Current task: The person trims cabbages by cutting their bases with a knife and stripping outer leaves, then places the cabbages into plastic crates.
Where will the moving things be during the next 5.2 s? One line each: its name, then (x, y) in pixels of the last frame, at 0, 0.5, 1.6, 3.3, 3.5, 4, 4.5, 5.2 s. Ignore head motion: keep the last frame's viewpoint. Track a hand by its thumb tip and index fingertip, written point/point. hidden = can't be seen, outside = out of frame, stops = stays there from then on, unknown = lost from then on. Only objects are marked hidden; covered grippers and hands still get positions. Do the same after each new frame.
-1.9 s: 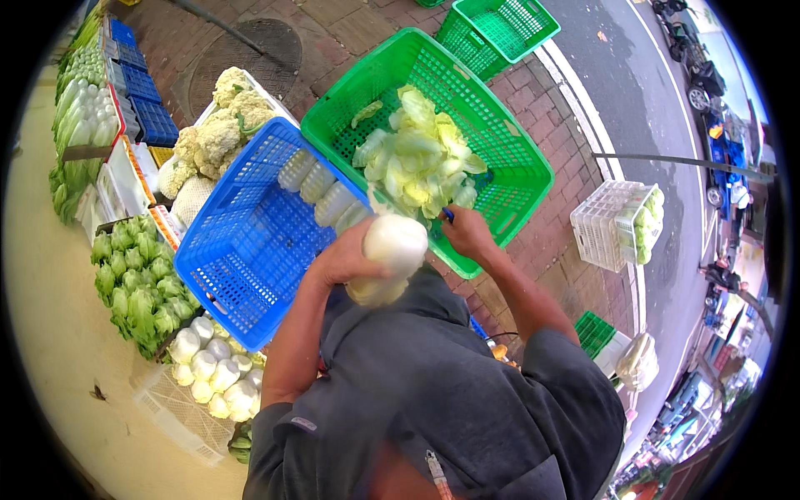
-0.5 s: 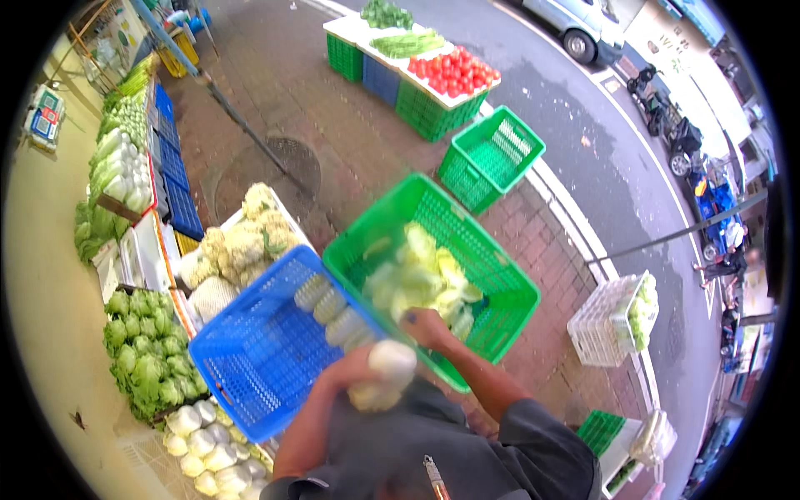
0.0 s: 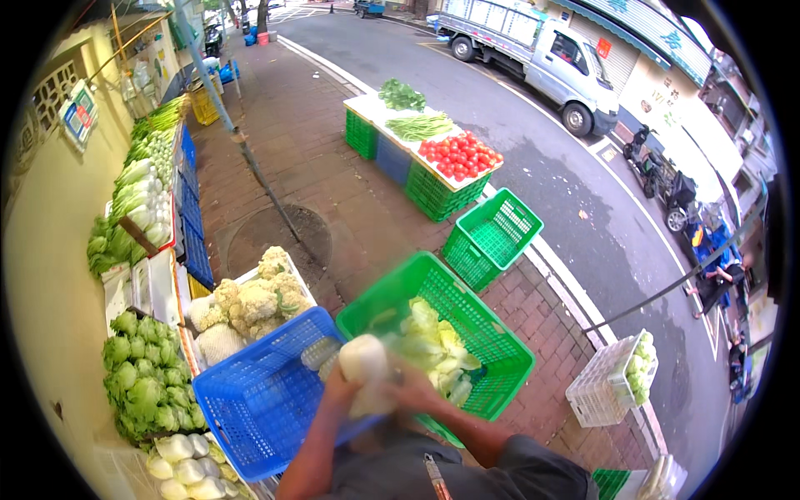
blue-handled knife: (406, 374) (400, 364) (417, 376) (322, 413) (332, 421) (326, 417) (335, 418) (346, 406)
large pale napa cabbage: (366, 372) (363, 389) (376, 404) (200, 497) (203, 493) (197, 493) (191, 496) (201, 499)
left hand: (366, 378)/(357, 355) (364, 395)/(351, 358) (386, 416)/(367, 375) outside/(198, 487) outside/(202, 480) outside/(191, 482) outside/(186, 488) (194, 499)/outside
right hand: (382, 385)/(384, 358) (386, 392)/(380, 379) (422, 380)/(422, 374) (323, 429)/(329, 419) (333, 433)/(339, 426) (329, 429)/(331, 421) (336, 431)/(338, 422) (349, 420)/(350, 411)

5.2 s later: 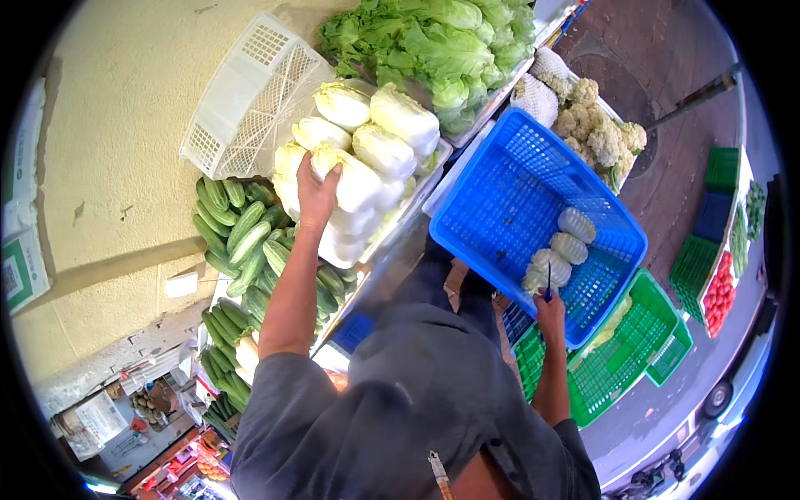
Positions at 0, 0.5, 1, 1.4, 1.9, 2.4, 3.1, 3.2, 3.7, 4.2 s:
blue-handled knife: (549, 287) (543, 303) (557, 358) (539, 353) (567, 393) outside outside (543, 489) (526, 447) (504, 428)
lit cigarette: (440, 475) (440, 475) (440, 475) (440, 475) (440, 475) (421, 415) (529, 413) (556, 408) (523, 412) hidden
left hand: (336, 168)/(310, 156) (345, 187)/(322, 168) (500, 217)/(498, 202) (564, 251)/(567, 239) (516, 253)/(515, 240) (492, 243)/(493, 233) (488, 244)/(486, 235) (490, 245)/(489, 237) (494, 249)/(490, 239) (527, 254)/(522, 244)
right hand: (537, 297)/(541, 290) (537, 308)/(540, 304) (575, 351)/(562, 350) (557, 354)/(548, 346) (576, 393)/(572, 383) outside outside (549, 467)/(585, 469) (530, 435)/(540, 437) (504, 419)/(510, 423)

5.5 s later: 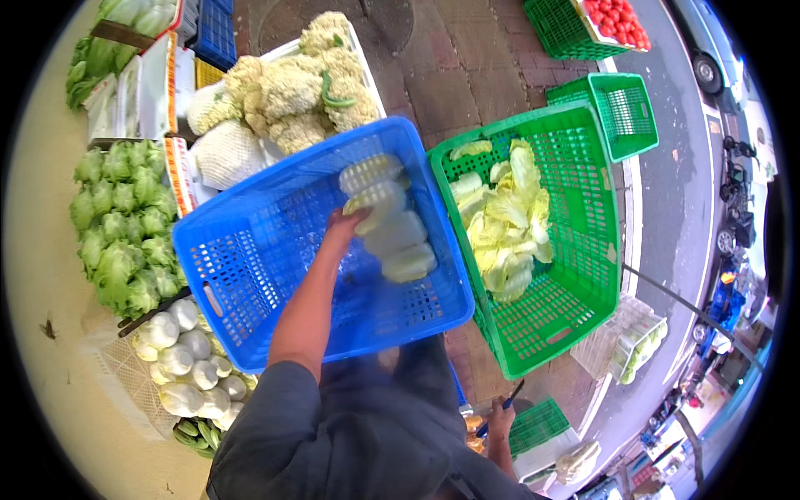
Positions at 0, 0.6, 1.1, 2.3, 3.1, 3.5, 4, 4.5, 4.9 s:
blue-handled knife: (508, 403) (504, 351) (513, 308) (505, 339) (508, 327) (505, 323) (515, 307) (518, 272) (447, 246)
pale napa cabbage: (376, 204) (420, 365) (442, 361) (518, 407) (529, 402) (519, 390) (520, 370) (350, 404) (209, 468)
left hand: (364, 217)/(361, 204) (396, 325)/(418, 296) (445, 316)/(415, 258) (482, 385)/(501, 325) (497, 387)/(514, 335) (491, 378)/(505, 329) (498, 371)/(505, 307) (365, 396)/(359, 322) (228, 452)/(198, 416)
right hand: (494, 401)/(495, 398) (469, 372)/(481, 297) (491, 324)/(476, 279) (509, 342)/(512, 338) (512, 331)/(512, 329) (506, 326)/(507, 321) (505, 316)/(501, 308) (499, 281)/(497, 275) (436, 261)/(438, 256)

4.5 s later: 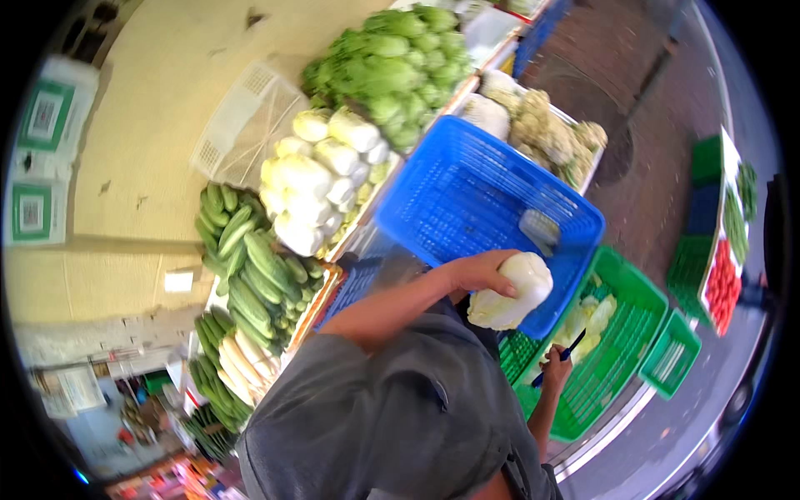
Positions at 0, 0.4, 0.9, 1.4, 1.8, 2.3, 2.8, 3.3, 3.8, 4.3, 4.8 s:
blue-handled knife: (565, 354) (556, 299) (536, 303) (540, 311) (541, 313) (532, 323) (538, 345) (525, 422) (528, 405) (569, 311) (584, 339)
pale napa cabbage: (512, 290) (305, 220) (253, 193) (262, 210) stops
pale napa cabbage: (520, 270) (520, 270) (520, 270) (520, 270) (520, 270) (520, 270) (520, 270) (519, 274) (520, 260) (560, 281) (560, 309)
left hand: (514, 298)/(534, 268) (325, 234)/(320, 194) (268, 212)/(255, 179) (264, 233)/(277, 214) (272, 203)/(262, 194) (270, 206)/(264, 202) (459, 233)/(458, 220) (514, 293)/(524, 265) (515, 272)/(517, 242) (551, 297)/(553, 258) (559, 317)/(571, 296)
right hand: (553, 348)/(552, 346) (542, 300)/(543, 300) (524, 305)/(524, 308) (528, 312)/(528, 313) (528, 311)/(528, 312) (521, 319)/(520, 322) (523, 341)/(525, 339) (519, 409)/(519, 407) (523, 393)/(523, 391) (558, 301)/(575, 291) (571, 332)/(575, 328)

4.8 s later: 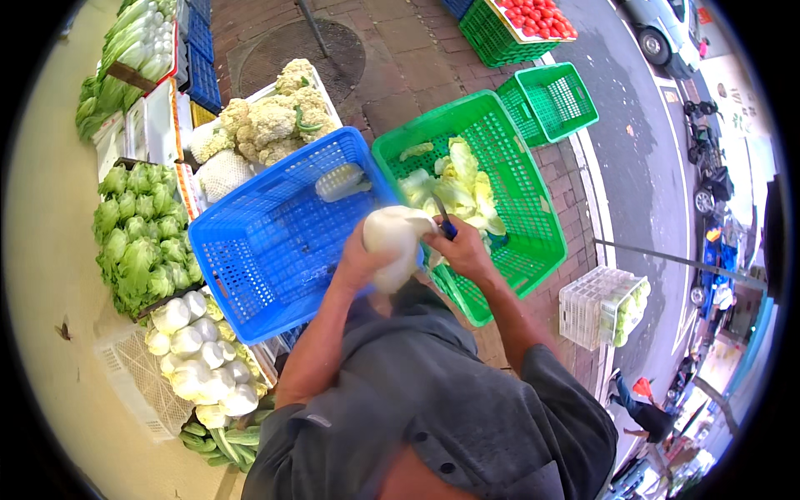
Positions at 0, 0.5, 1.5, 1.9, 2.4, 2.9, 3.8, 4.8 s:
blue-handled knife: (446, 225) (465, 240) (446, 257) (464, 258) (421, 239) (286, 319) (181, 291) (471, 280)
pale napa cabbage: (391, 244) (412, 239) (432, 257) (431, 256) (349, 304) (277, 381) (164, 336) (165, 333)
left hand: (397, 252)/(393, 217) (417, 263)/(399, 216) (429, 279)/(422, 237) (430, 280)/(419, 234) (377, 306)/(360, 258) (296, 365)/(290, 333) (240, 370)/(240, 361) (344, 202)/(328, 199)
right hand: (427, 239)/(430, 227) (462, 244)/(462, 233) (450, 264)/(451, 262) (464, 267)/(464, 265) (409, 266)/(397, 231) (299, 346)/(282, 326) (176, 306)/(191, 300) (451, 282)/(448, 273)

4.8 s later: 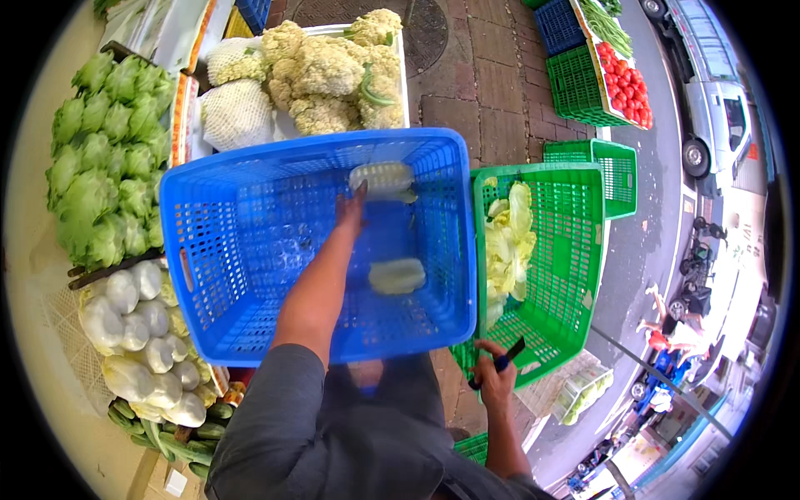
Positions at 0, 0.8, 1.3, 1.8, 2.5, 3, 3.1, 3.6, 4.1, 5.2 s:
blue-handled knife: (502, 361) (504, 343) (504, 315) (508, 333) (547, 303) (496, 346) (497, 345) (497, 346) (497, 346) (490, 339)
pale napa cabbage: (381, 179) (372, 197) (495, 345) (518, 348) (543, 368) (551, 383) (552, 384) (554, 388) (555, 390) (538, 380)
left hand: (367, 202)/(348, 189) (357, 203)/(354, 188) (459, 334)/(468, 257) (500, 355)/(477, 270) (492, 363)/(504, 305) (494, 378)/(511, 324) (494, 381)/(512, 327) (498, 383)/(511, 331) (500, 386)/(513, 339) (488, 380)/(499, 324)
right hand: (481, 357)/(479, 344) (485, 342)/(483, 330) (480, 345)/(482, 274) (478, 341)/(500, 294) (533, 307)/(532, 303) (499, 351)/(502, 343) (498, 351)/(501, 345) (498, 354)/(499, 348) (497, 357)/(497, 349) (491, 348)/(491, 345)

